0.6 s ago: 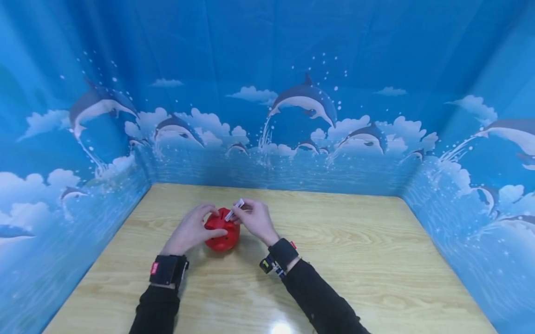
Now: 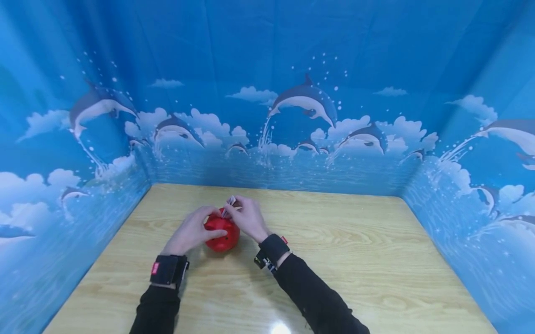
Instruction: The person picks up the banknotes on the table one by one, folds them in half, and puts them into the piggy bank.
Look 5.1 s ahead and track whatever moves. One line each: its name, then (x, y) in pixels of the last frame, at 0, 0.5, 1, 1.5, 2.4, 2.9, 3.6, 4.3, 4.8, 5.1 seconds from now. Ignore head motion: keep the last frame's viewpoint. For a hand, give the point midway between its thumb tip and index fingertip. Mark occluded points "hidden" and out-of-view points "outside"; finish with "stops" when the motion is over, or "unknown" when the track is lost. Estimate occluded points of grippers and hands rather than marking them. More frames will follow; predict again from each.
right hand: (224, 206) (221, 207) (218, 209) (216, 209) (213, 211) (215, 206) (214, 209) stops

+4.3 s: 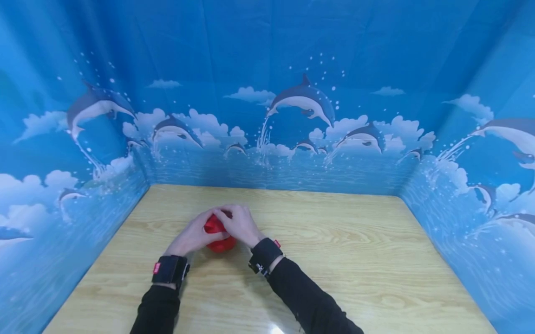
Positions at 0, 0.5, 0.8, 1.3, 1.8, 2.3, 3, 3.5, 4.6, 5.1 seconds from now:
right hand: (212, 210) (213, 211) (212, 211) (213, 212) (214, 213) (215, 213) (215, 214) (215, 214) (220, 213) (231, 213)

